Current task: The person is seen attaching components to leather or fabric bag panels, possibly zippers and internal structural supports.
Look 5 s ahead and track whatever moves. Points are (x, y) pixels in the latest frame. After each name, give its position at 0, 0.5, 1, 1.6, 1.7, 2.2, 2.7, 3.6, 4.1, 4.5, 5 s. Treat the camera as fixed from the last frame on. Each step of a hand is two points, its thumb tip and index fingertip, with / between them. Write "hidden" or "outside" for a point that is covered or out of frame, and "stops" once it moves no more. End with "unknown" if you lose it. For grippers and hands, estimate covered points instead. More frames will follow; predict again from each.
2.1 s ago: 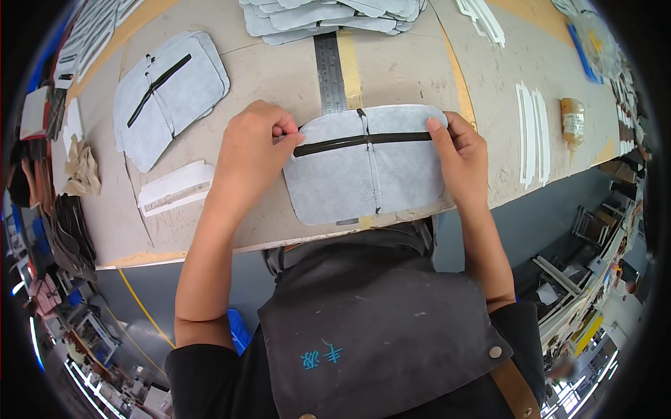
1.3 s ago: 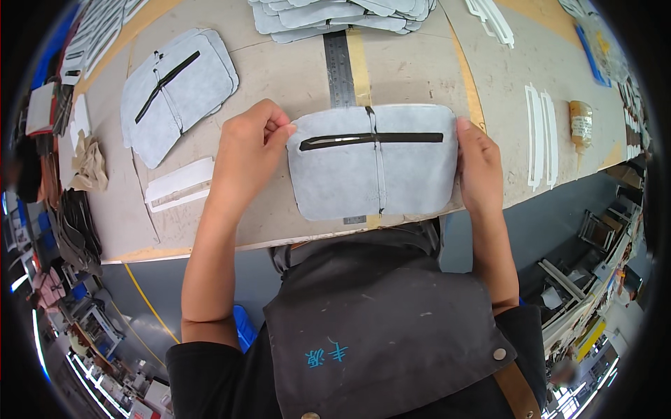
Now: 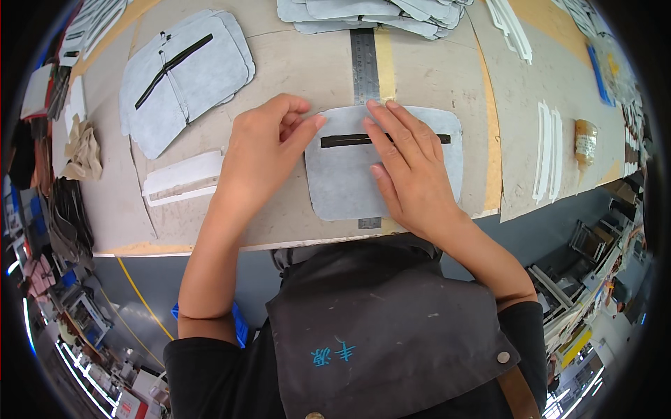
gray bag panel with zipper slot: (386, 162) (378, 173) (378, 172) (375, 172) (373, 171) (375, 172) (378, 172) (379, 168) stops
left hand: (314, 119)/(305, 113) (301, 156)/(290, 167) (300, 156)/(287, 165) (363, 202)/(369, 133) (360, 205)/(360, 134) (320, 197)/(307, 127) (393, 212)/(395, 130) (388, 209)/(384, 140) unknown
right hand: (373, 171)/(368, 126) (364, 201)/(367, 143) (376, 195)/(376, 140) stops

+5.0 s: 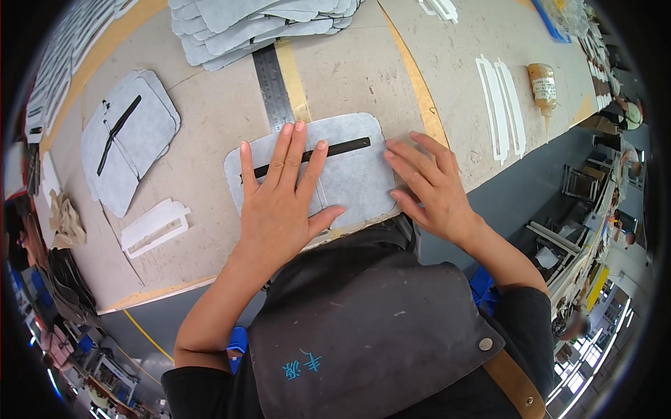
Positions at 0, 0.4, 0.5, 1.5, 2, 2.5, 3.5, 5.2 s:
white slotted reinforcement strip: (154, 225) (154, 225) (154, 225) (123, 249) (224, 200) (259, 178) (304, 149) (305, 148)
left hand: (334, 210)/(319, 144) (321, 214)/(292, 143) (305, 217)/(267, 150) (110, 336)/(101, 282) (154, 214)/(147, 185) (174, 197)/(174, 184) (235, 165)/(230, 174) (238, 166)/(231, 174)
right hand: (396, 192)/(387, 153) (397, 189)/(399, 155) (401, 186)/(402, 152) (267, 209)/(243, 160) (273, 203)/(270, 193) (331, 169)/(336, 166) (379, 127)/(384, 132) (376, 124)/(384, 130)

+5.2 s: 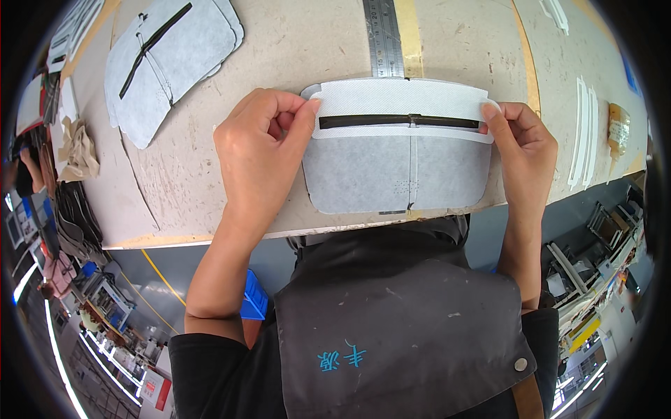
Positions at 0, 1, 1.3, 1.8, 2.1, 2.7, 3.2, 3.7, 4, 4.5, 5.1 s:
left hand: (311, 106)/(300, 113) (311, 107)/(299, 116) (309, 108)/(297, 112) (304, 107)/(295, 113) (306, 104)/(294, 110) (305, 107)/(294, 113) (304, 108)/(293, 114) (281, 122)/(276, 108) (298, 159)/(312, 134) (293, 163)/(309, 137) (369, 147)/(380, 131)
right hand: (485, 106)/(487, 114) (485, 107)/(487, 114) (489, 115)/(491, 115) (480, 110)/(486, 113) (479, 108)/(485, 113) (475, 109)/(485, 113) (491, 153)/(481, 125) (482, 160)/(480, 130) (486, 161)/(485, 126) (488, 162)/(486, 125) (474, 153)/(474, 135)

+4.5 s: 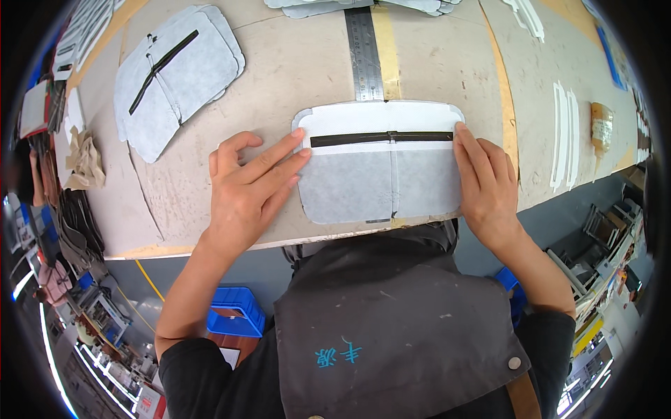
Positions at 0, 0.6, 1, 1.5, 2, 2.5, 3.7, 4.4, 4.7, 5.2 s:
left hand: (288, 179)/(303, 155) (355, 163)/(364, 148) (403, 155)/(407, 144) (312, 158)/(311, 148) (340, 187)/(358, 163) (303, 188)/(317, 163) (372, 127)/(381, 103) (393, 109)/(384, 105) (407, 113)/(399, 109) (405, 102)/(393, 101)
right hand: (467, 171)/(463, 137) (453, 164)/(451, 147) (446, 173)/(439, 147) (425, 179)/(418, 153) (401, 196)/(382, 161) (438, 195)/(435, 154) (414, 142)/(415, 100) (426, 138)/(435, 105) (435, 161)/(434, 140) (433, 162)/(431, 142)

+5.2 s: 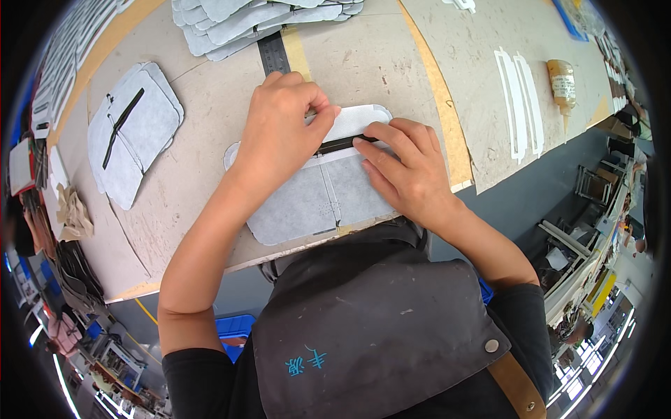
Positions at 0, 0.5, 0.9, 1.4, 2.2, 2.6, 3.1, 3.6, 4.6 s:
left hand: (331, 113)/(318, 116) (330, 115)/(317, 116) (299, 127)/(284, 123) (305, 121)/(290, 117) (278, 129)/(264, 129) (275, 145)/(266, 127) (317, 203)/(314, 132) (264, 234)/(245, 169) (351, 135)/(346, 124)
right hand: (373, 164)/(363, 145) (371, 160)/(356, 138) (367, 161)/(351, 129) (342, 175)/(314, 159) (331, 171)/(305, 158) (336, 171)/(301, 149) (337, 178)/(319, 133) (391, 181)/(383, 127) (392, 147)/(393, 109)

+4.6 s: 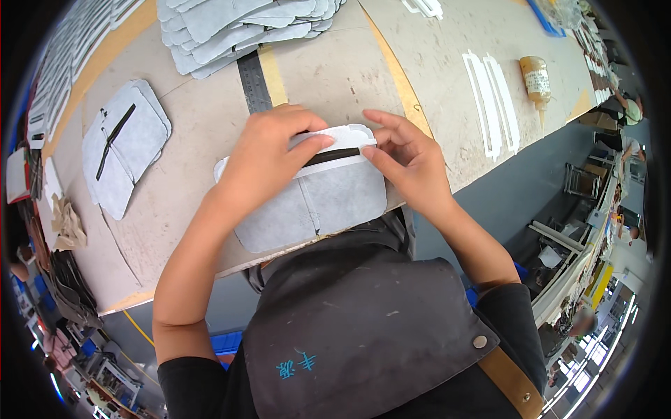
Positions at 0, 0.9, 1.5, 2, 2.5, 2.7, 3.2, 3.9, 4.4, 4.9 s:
white slotted reinforcement strip: (297, 151) (297, 155) (298, 150) (298, 150) (298, 151) (293, 150) (290, 149) (289, 142) stops
left hand: (323, 143)/(318, 134) (319, 148)/(318, 144) (229, 171)/(229, 171) (221, 168)/(226, 171) (218, 171)/(224, 173) (223, 176)/(222, 166) (229, 185)/(221, 163) (274, 202)/(259, 155) (303, 223)/(290, 169) (298, 214)/(289, 167)
right hand: (363, 153)/(364, 118) (361, 163)/(356, 128) (378, 136)/(377, 113) (377, 135)/(376, 111) (374, 134)/(375, 110) (373, 135)/(373, 109) (369, 135)/(367, 110) (344, 160)/(330, 114) (328, 188)/(308, 148) (330, 181)/(318, 138)

